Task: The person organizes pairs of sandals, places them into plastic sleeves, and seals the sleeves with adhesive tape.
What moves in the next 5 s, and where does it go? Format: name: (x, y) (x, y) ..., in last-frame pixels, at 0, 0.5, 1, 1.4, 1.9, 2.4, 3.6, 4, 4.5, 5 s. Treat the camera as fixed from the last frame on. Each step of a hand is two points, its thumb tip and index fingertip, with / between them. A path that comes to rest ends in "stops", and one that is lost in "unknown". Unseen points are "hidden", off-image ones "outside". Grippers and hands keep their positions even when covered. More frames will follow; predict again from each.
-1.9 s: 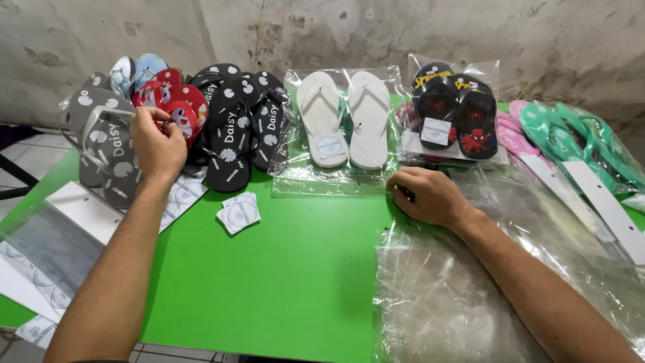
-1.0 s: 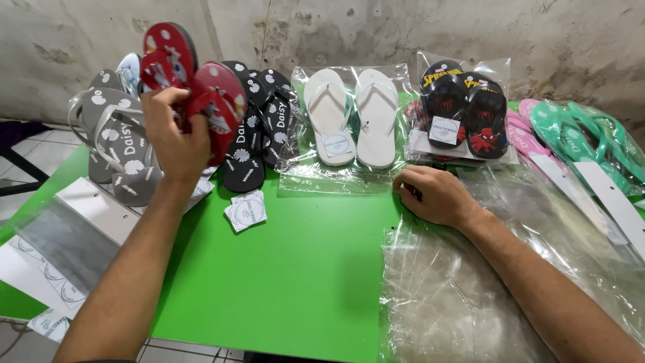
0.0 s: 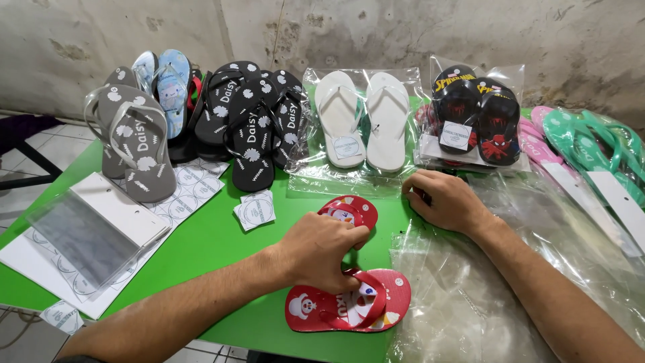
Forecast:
pair of red cartoon flip-flops: (345, 267) (340, 258) (345, 257) (349, 269) (349, 269) (349, 260) (354, 243) stops
small dark twist tie: hidden hidden hidden hidden (407, 221) (419, 176) (360, 232) (360, 233) (361, 233) (358, 229)
left hand: (356, 283)/(349, 249) (344, 249)/(363, 238) (346, 252)/(365, 239) (352, 267)/(359, 243) (365, 268)/(362, 239) (364, 239)/(358, 228) (351, 232)/(342, 226) (352, 229)/(345, 227) (351, 233)/(349, 231) (339, 220)/(333, 221)
right hand: (412, 193)/(407, 194) (412, 194)/(408, 190) (410, 201)/(410, 199) (410, 230)/(414, 223) (400, 226)/(408, 227) (428, 173)/(422, 171) (377, 227)/(376, 230) (376, 229)/(386, 237) (372, 228)/(384, 239) (381, 230)/(380, 227)

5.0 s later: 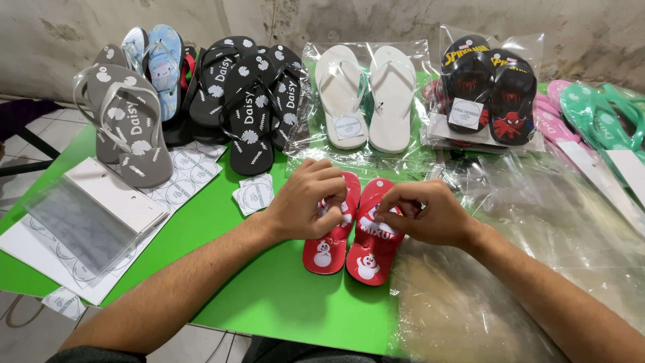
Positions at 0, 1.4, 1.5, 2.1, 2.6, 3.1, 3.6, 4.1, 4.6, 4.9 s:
small dark twist tie: (358, 216) (369, 204) (369, 204) (369, 213) stops
left hand: (338, 207)/(331, 208) (364, 203)/(366, 196) (365, 202)/(367, 196) (368, 209)/(366, 207) stops

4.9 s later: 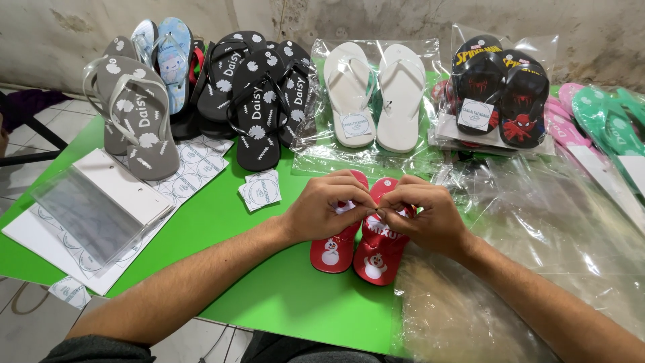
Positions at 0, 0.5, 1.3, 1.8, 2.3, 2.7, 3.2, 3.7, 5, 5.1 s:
clear plastic sleeve with white header: (630, 189) (630, 189) (630, 189) (630, 189) (630, 189) (630, 189) (630, 189) outside outside outside
left hand: (375, 206)/(374, 206) (374, 207)/(373, 207) (374, 210)/(372, 208) (374, 212)/(372, 209) (373, 212)/(369, 210) (366, 220)/(364, 215) (347, 214)/(364, 211) (343, 204)/(364, 198) (356, 198)/(364, 198) (358, 198)/(364, 198)
right hand: (380, 207)/(380, 208) (384, 208)/(380, 210) (379, 209)/(379, 209) (378, 211)/(380, 210) (377, 212)/(378, 210) (441, 144)/(437, 145) (606, 118)/(607, 113) (608, 160)/outside (631, 100)/outside (615, 129)/(643, 115)

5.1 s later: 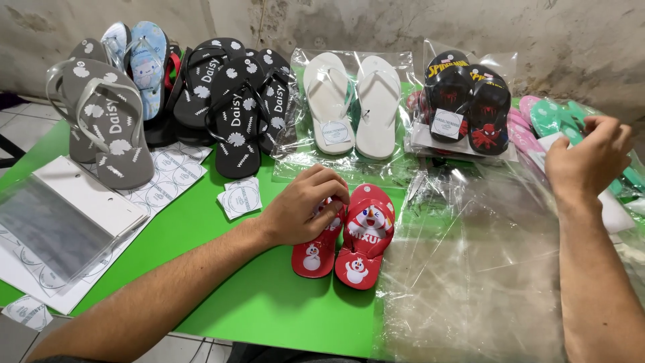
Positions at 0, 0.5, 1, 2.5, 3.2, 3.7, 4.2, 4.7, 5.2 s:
clear plastic sleeve with white header: (593, 182) (580, 186) (616, 123) (394, 198) (359, 172) (361, 130) (350, 144) (362, 152) (360, 158)
left hand: (338, 204)/(344, 204) (339, 205)/(344, 205) (339, 205)/(345, 204) (356, 247)/(357, 202) (293, 147)/(315, 153) (301, 144)/(295, 143) (307, 149)/(301, 132) (313, 160)/(307, 159) (300, 169)/(311, 147)
right hand: (567, 138)/(589, 126) (546, 157)/(571, 157) (629, 112)/(624, 114) (418, 149)/(430, 148) (398, 173)/(402, 160) (398, 163)/(409, 171) (397, 167)/(389, 151) (422, 162)/(404, 140) (420, 170)/(427, 124)

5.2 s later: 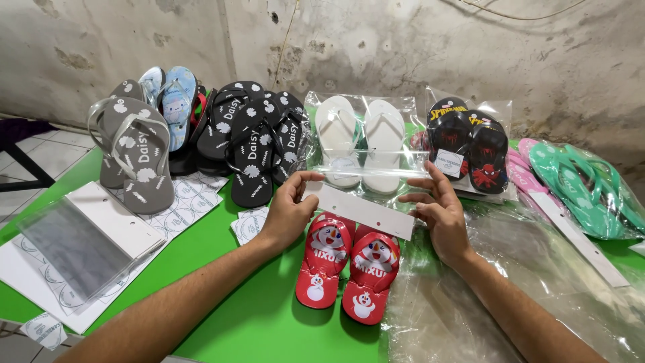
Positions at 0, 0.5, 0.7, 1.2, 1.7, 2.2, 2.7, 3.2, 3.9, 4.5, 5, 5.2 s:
clear plastic sleeve with white header: (365, 194) (362, 193) (364, 192) (364, 191) (366, 189) (364, 186) (361, 191) (363, 190) (359, 189) (360, 190) (365, 183) (364, 180)
left hand: (309, 201)/(320, 181) (314, 209)/(322, 187) (318, 206)/(323, 182) (324, 202)/(323, 174) (328, 203)/(323, 174) (325, 197)/(325, 182) (321, 209)/(322, 174) (318, 200)/(320, 187) (322, 208)/(333, 199) (328, 201)/(343, 193) (324, 205)/(338, 192) (329, 204)/(343, 192)
right hand: (422, 206)/(428, 164) (405, 211)/(419, 172) (401, 215)/(420, 173) (387, 234)/(414, 175) (393, 221)/(417, 172) (395, 217)/(418, 170) (394, 222)/(415, 174) (394, 222)/(412, 176) (390, 218)/(404, 180) (386, 217)/(419, 172) (405, 209)/(398, 211) (414, 212)/(393, 196)

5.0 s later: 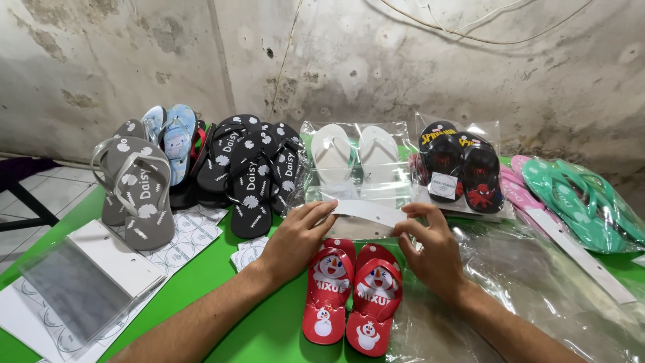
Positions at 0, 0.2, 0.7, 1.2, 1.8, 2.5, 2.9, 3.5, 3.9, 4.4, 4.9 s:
pair of red cartoon flip-flops: (354, 294) (354, 294) (354, 294) (354, 294) (354, 294) (349, 296) (351, 297) (354, 298) (353, 295) (358, 277) (364, 268)
clear plastic sleeve with white header: (361, 207) (360, 204) (363, 203) (354, 201) (343, 203) (343, 204) (344, 207) (338, 204) (344, 206) (349, 207) (350, 207)
left hand: (322, 231)/(335, 217) (327, 229)/(340, 217) (324, 222)/(330, 214) (317, 228)/(339, 207) (313, 230)/(334, 200) (308, 228)/(335, 201) (309, 229)/(336, 206) (307, 227)/(333, 199) (309, 227)/(336, 207) (330, 228)/(339, 220) (334, 238)/(345, 226)
right hand: (402, 231)/(395, 233) (411, 234)/(390, 219) (404, 237)/(389, 216) (393, 236)/(387, 219) (391, 244)/(385, 231) (361, 300)/(341, 285) (364, 290)/(340, 286) (364, 294)/(351, 289) (373, 290)/(357, 288) (375, 269)/(365, 265) (379, 261)/(369, 257)

